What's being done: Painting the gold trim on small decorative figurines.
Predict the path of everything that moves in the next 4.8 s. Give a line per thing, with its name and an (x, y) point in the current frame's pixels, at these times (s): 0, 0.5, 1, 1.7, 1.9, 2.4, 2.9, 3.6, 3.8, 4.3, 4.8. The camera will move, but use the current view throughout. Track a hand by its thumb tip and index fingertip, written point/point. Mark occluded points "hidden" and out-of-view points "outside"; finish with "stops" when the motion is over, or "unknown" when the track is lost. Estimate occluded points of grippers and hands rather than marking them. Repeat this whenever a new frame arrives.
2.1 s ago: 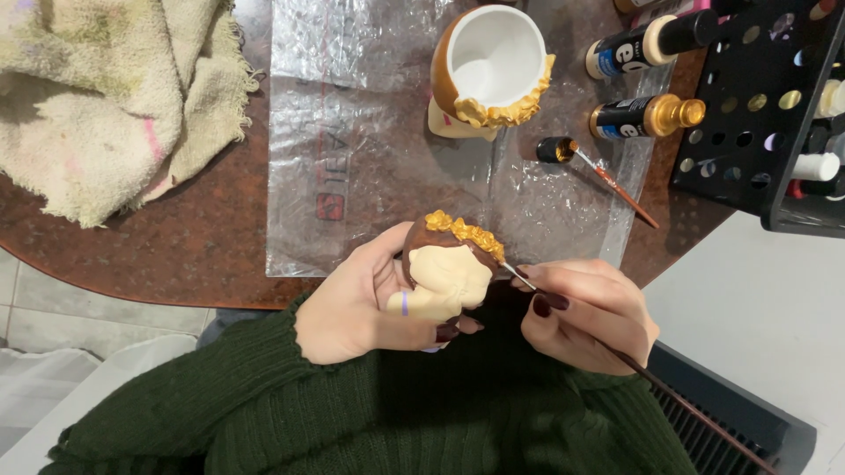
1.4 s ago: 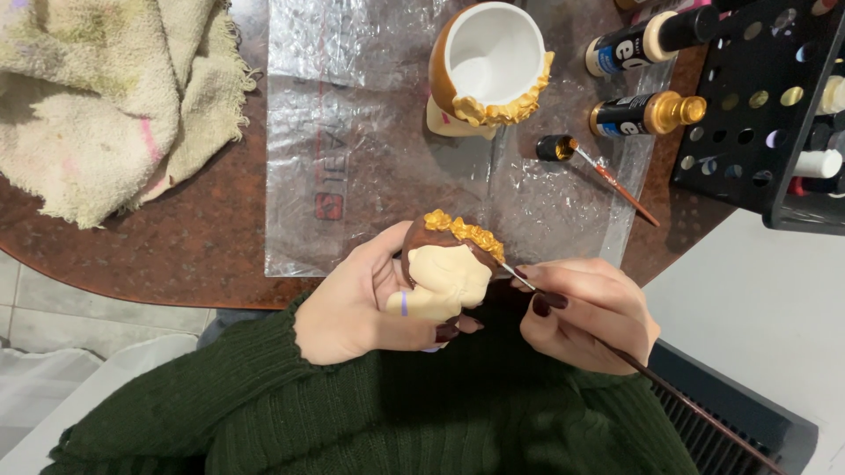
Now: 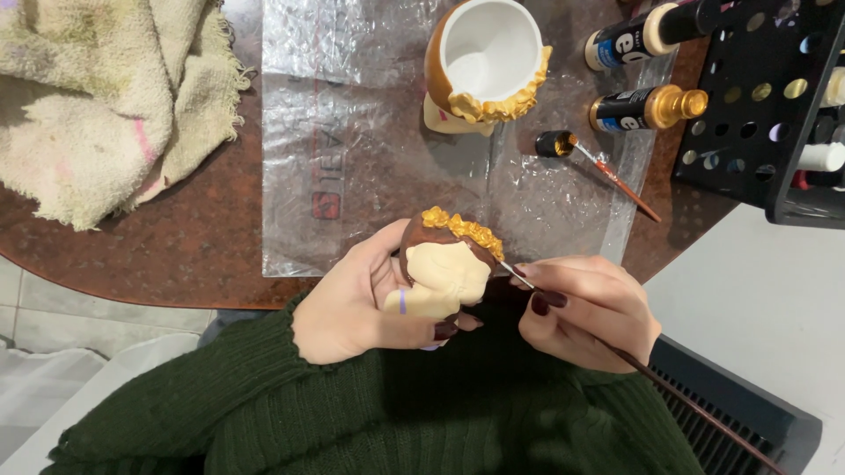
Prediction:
small figurine pot with dark brown hair, gold flower crown and lilac clothes: (444, 272) (444, 272) (443, 271) (432, 315) (444, 286) (442, 281) (436, 275) (436, 311) (442, 315) (449, 324) (436, 341)
long thin paintbrush with dark red-brown handle: (639, 365) (638, 365) (646, 366) (722, 320) (723, 325) (726, 319) (761, 348) outside outside (728, 425) (758, 294)
left hand: (433, 335)/(462, 235) (432, 337)/(464, 236) (429, 337)/(462, 232) (417, 399)/(454, 241) (445, 342)/(427, 213) (450, 333)/(413, 197) (442, 341)/(423, 202) (430, 393)/(467, 237) (438, 399)/(473, 243) (435, 414)/(475, 256) (383, 379)/(470, 323)
right hand: (530, 295)/(568, 297) (534, 291)/(572, 295) (539, 295)/(574, 297) (666, 282)/(689, 262) (662, 277)/(681, 254) (660, 259)/(673, 241) (680, 281)/(684, 264) (823, 89)/(801, 109) (811, 86)/(793, 109) (656, 381)/(660, 362) (634, 344)/(615, 311)

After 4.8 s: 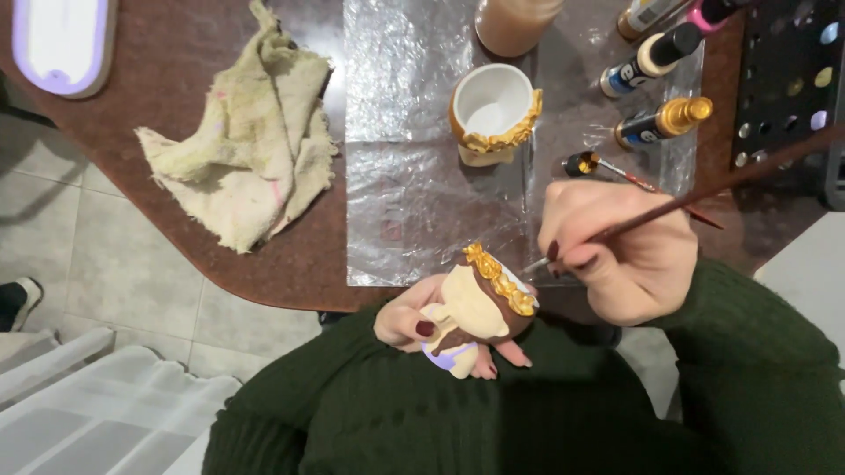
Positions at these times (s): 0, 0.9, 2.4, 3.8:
long thin paintbrush with dark red-brown handle: (684, 201) (665, 201) (671, 258) (676, 282)
left hand: (425, 328)/(515, 301) (434, 344)/(514, 323) stops
right hand: (580, 255)/(572, 236) (553, 268)/(547, 251) (556, 288)/(556, 265) (549, 293)/(551, 269)

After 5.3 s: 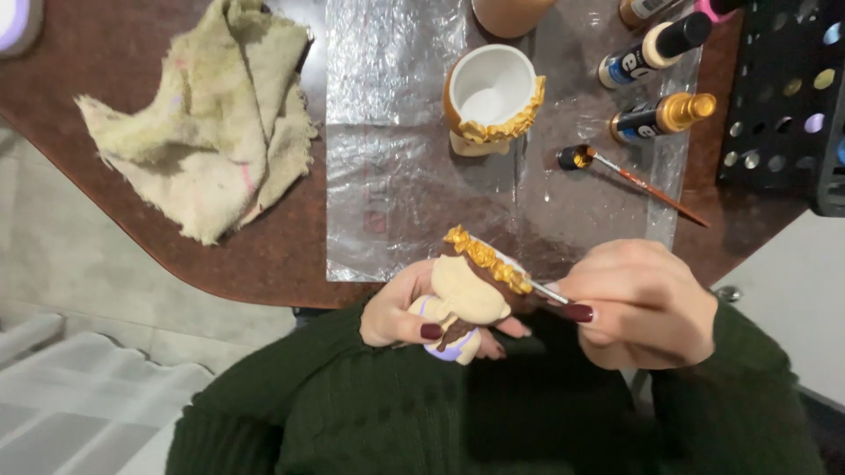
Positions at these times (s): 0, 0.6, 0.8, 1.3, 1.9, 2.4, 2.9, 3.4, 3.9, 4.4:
small figurine pot with dark brown hair, gold flower crown and lilac clothes: (470, 293) (473, 295) (474, 295) (476, 295) (475, 294) (476, 297) (477, 314) stops
long thin paintbrush with dark red-brown handle: (654, 347) (646, 389) (650, 386) (651, 386) (654, 383) (770, 313) outside outside (701, 363) (699, 358)
left hand: (426, 326)/(502, 290) (435, 330)/(504, 287) (435, 328)/(503, 289) (435, 328)/(506, 288) (436, 326)/(503, 287) (434, 333)/(502, 297) (443, 346)/(515, 299) (430, 340)/(513, 302) stops
right hand: (579, 326)/(585, 312) (546, 319)/(547, 312) (551, 325)/(552, 316) (551, 324)/(551, 316) (553, 318)/(552, 313) (717, 282)/(700, 307) (816, 84)/(792, 96) (823, 99)/(793, 109) (590, 329)/(608, 318) (583, 328)/(591, 313)

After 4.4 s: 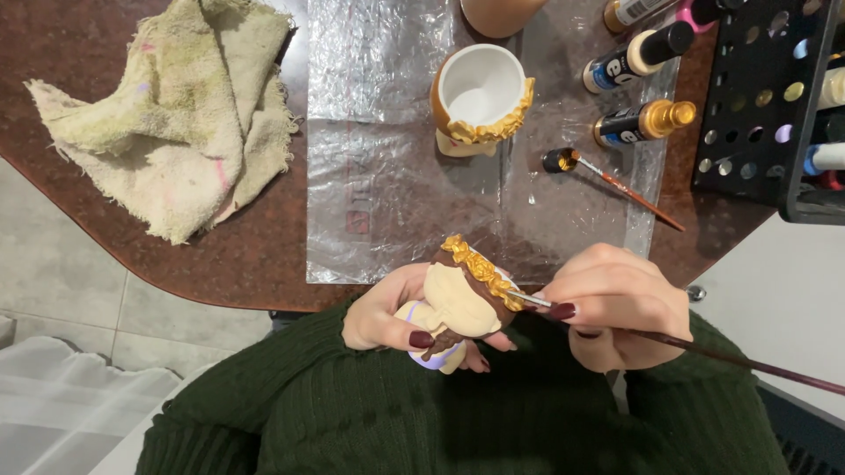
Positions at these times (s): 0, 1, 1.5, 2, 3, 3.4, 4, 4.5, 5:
small figurine pot with dark brown hair, gold flower crown and lilac clothes: (461, 303) (463, 304) (471, 309) (470, 309) (471, 308) (470, 310) (461, 285) stops
long thin paintbrush with dark red-brown handle: (680, 343) (681, 338) (697, 341) (693, 350) (693, 336) (688, 343) (695, 313) (688, 321) (715, 303)
left hand: (421, 333)/(496, 294) (422, 336)/(497, 300) (444, 354)/(505, 289) (443, 354)/(503, 288) (441, 349)/(503, 288) (443, 351)/(502, 289) (455, 342)/(478, 245) stops
right hand: (570, 318)/(577, 303) (573, 327)/(582, 306) (578, 327)/(602, 317) (579, 337)/(588, 312) (584, 327)/(579, 302) (576, 334)/(566, 311) (578, 298)/(577, 281) (571, 294)/(572, 274) (638, 282)/(650, 263)

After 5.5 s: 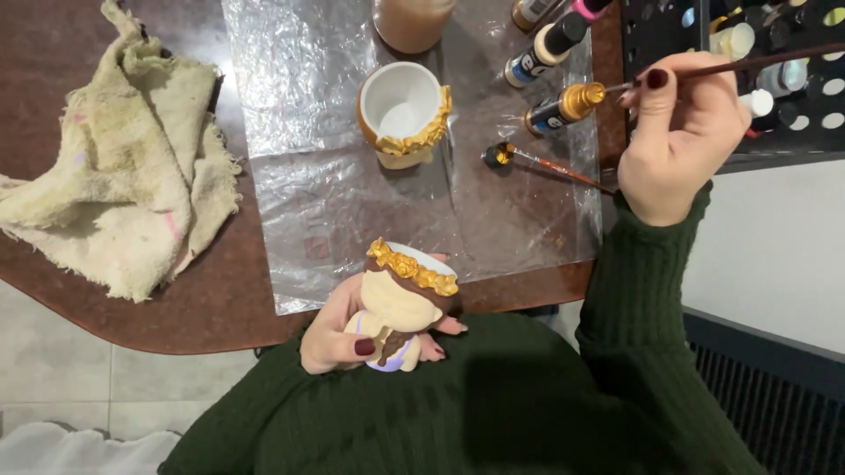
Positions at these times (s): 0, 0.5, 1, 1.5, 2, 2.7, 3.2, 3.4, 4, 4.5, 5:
small figurine pot with dark brown hair, gold flower crown and lilac clothes: (401, 303) (398, 304) (407, 313) (406, 313) (407, 314) (409, 313) (408, 310) (409, 310) (409, 310) (390, 299) (378, 295)
long thin paintbrush with dark red-brown handle: (729, 66) (702, 73) (608, 339) (601, 347) (597, 355) (607, 341) (611, 337) (611, 337) (607, 339) (756, 70) (730, 8)
left hand: (367, 340)/(437, 282) (357, 338)/(428, 288) (379, 364)/(440, 278) (372, 360)/(441, 277) (377, 363)/(441, 278) (381, 362)/(444, 271) (381, 358)/(442, 276) (380, 357)/(441, 281) (382, 358)/(442, 278) (355, 341)/(425, 250) (346, 332)/(411, 242)
right hand: (660, 62)/(648, 77) (655, 74)/(646, 86) (572, 346)/(564, 328) (503, 332)/(514, 321) (507, 344)/(513, 321) (504, 335)/(520, 314) (515, 335)/(527, 313) (506, 339)/(520, 316) (516, 329)/(533, 313) (715, 62)/(697, 64) (638, 26)/(634, 37)

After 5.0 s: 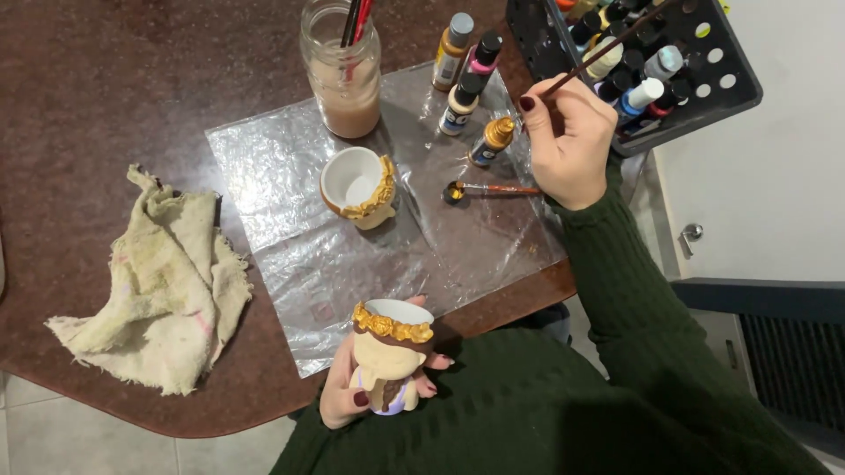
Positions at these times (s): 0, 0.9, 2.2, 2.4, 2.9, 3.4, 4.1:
small figurine pot with dark brown hair, gold flower crown and lilac clothes: (389, 355) (345, 320) (370, 330) (370, 329) (373, 329) (377, 331) (385, 332)
long thin paintbrush with dark red-brown handle: (591, 59) (587, 221) (545, 347) (547, 347) (540, 348) (515, 267) (545, 223)
left hand: (361, 391)/(415, 304) (300, 383)/(375, 250) (331, 386)/(397, 264) (331, 382)/(396, 263) (336, 384)/(397, 265) (339, 386)/(403, 268) (350, 384)/(410, 268)
right hand: (528, 92)/(533, 98) (560, 233)/(548, 207) (463, 342)/(452, 325) (465, 334)/(462, 323) (461, 335)/(451, 330) (487, 307)/(472, 294) (472, 297)/(456, 281)

